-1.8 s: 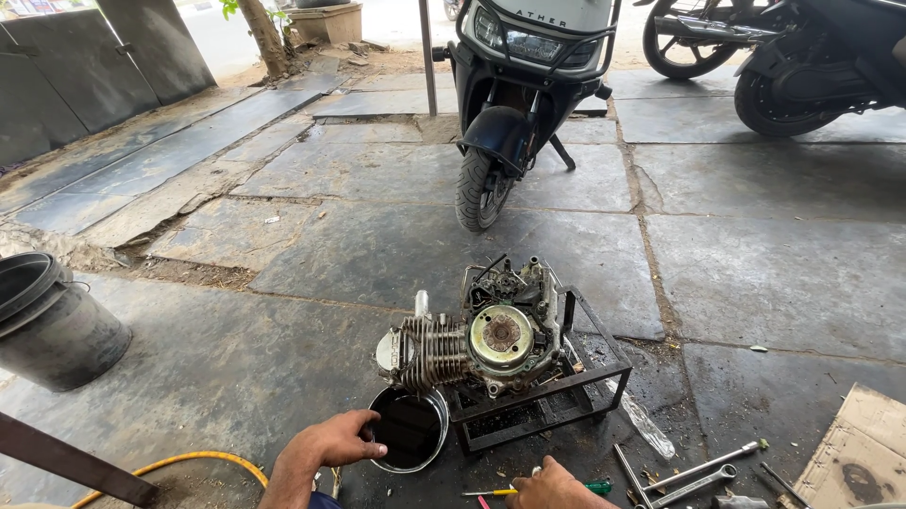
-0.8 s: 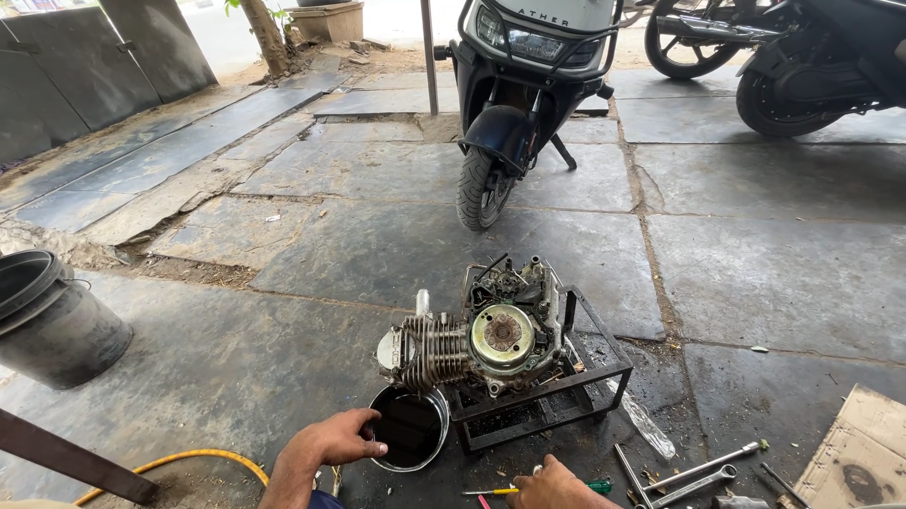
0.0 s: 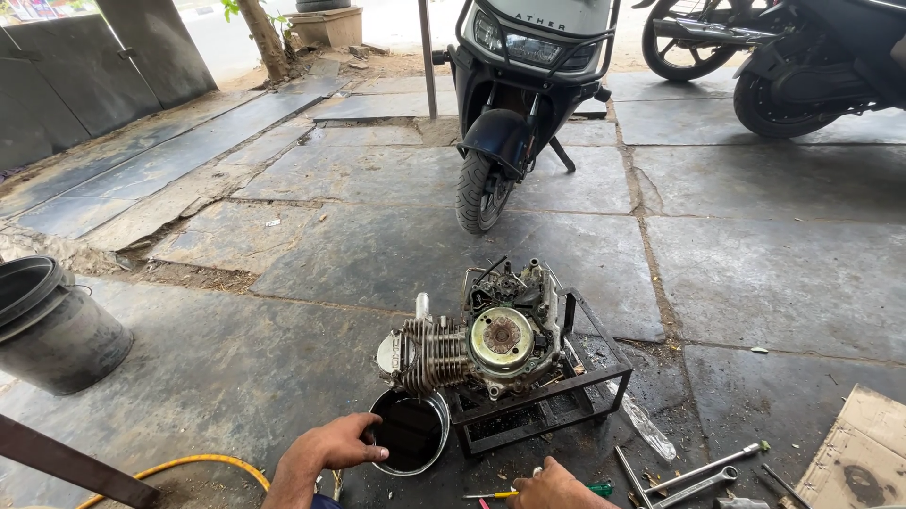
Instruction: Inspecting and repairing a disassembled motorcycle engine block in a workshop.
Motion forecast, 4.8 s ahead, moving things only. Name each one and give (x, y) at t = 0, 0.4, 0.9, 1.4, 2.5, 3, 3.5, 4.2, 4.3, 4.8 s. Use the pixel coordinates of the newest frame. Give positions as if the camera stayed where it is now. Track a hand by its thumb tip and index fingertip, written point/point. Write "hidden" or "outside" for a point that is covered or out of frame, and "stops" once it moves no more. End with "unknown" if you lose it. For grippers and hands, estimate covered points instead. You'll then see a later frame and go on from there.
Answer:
left hand: (383, 454)/(373, 422) (383, 454)/(372, 423) (382, 454)/(371, 422) (382, 453)/(371, 421) (381, 454)/(371, 421) (382, 454)/(371, 422) (382, 454)/(370, 423) (381, 454)/(371, 422) (388, 446)/(379, 409) (412, 374)/(403, 337)
right hand: outside/(514, 502) outside/(510, 504) outside/(512, 506) outside/(512, 502) outside/(513, 502) outside/(514, 501) outside/(514, 502) outside/(526, 497) (505, 494)/(522, 480) (500, 437)/(492, 424)

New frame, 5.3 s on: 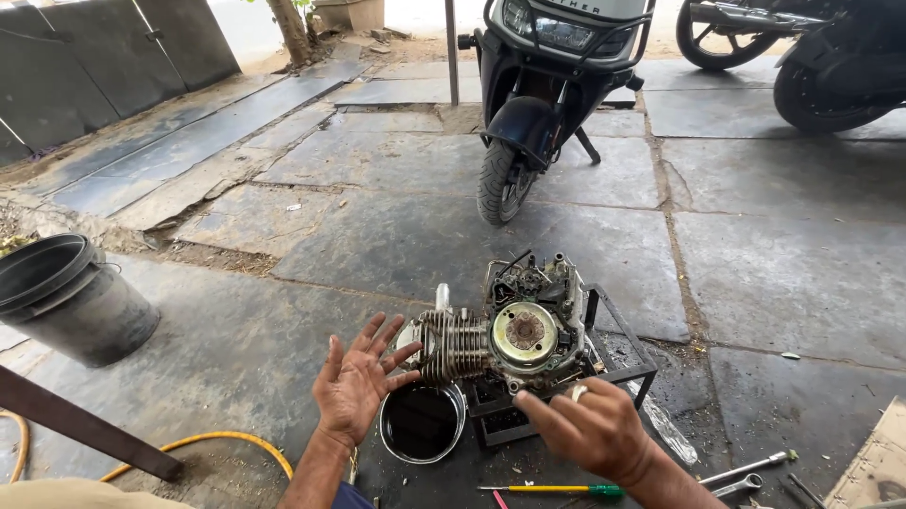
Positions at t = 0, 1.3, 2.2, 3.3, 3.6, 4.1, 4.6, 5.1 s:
left hand: (334, 337)/(382, 316) (351, 337)/(291, 344) (337, 333)/(290, 347) (336, 334)/(294, 349) (333, 333)/(292, 350) (396, 372)/(375, 360) stops
right hand: (532, 409)/(514, 401) (527, 445)/(511, 356) (533, 454)/(518, 365) (535, 452)/(522, 361) (536, 452)/(522, 362) outside/(561, 445) outside/(554, 439) outside/(552, 439)

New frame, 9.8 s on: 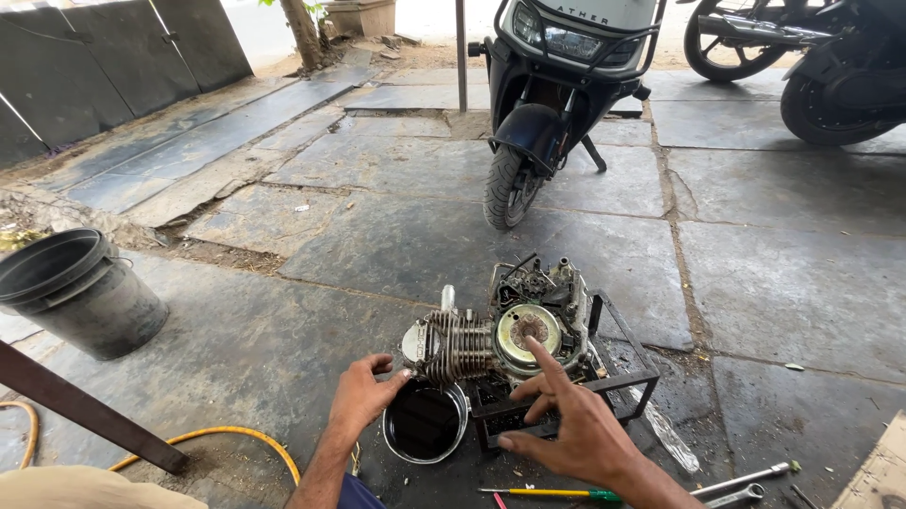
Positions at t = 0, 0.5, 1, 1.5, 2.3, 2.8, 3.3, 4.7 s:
right hand: (516, 448)/(529, 350) (579, 499)/(556, 434) (584, 499)/(565, 447) outside/(566, 450) outside/(561, 449) stops

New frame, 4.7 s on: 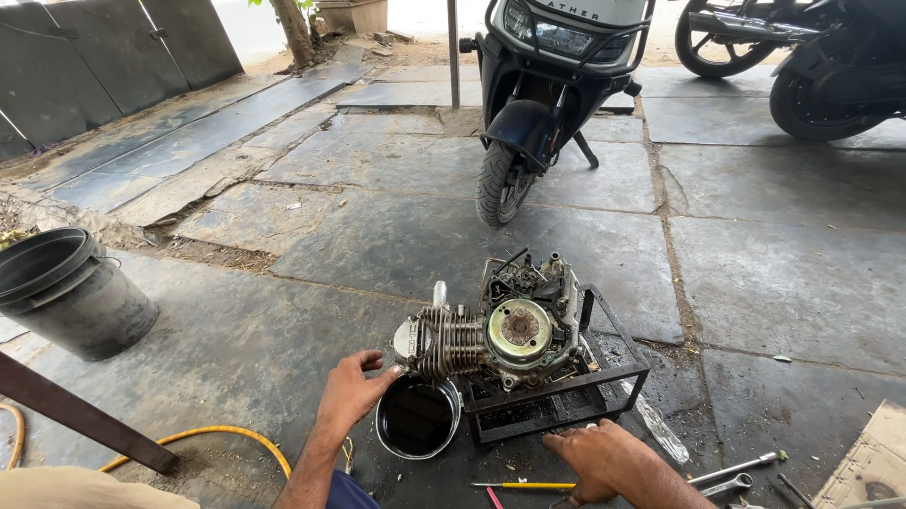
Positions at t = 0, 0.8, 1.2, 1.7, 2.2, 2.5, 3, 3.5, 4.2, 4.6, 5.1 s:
left hand: (396, 372)/(376, 354) (397, 373)/(378, 357) (397, 373)/(378, 357) (397, 364)/(364, 339) (396, 359)/(344, 330) (394, 360)/(345, 332) (393, 359)/(346, 332) (394, 360)/(347, 332) (409, 449)/(397, 406) stops
right hand: (575, 508)/(549, 440) outside/(548, 438) outside/(549, 440) (549, 438)/(553, 355) (591, 343)/(685, 283) (588, 345)/(680, 283) (585, 347)/(672, 284) (587, 351)/(668, 285) (591, 449)/(575, 403) (593, 441)/(579, 413) (588, 451)/(576, 412)

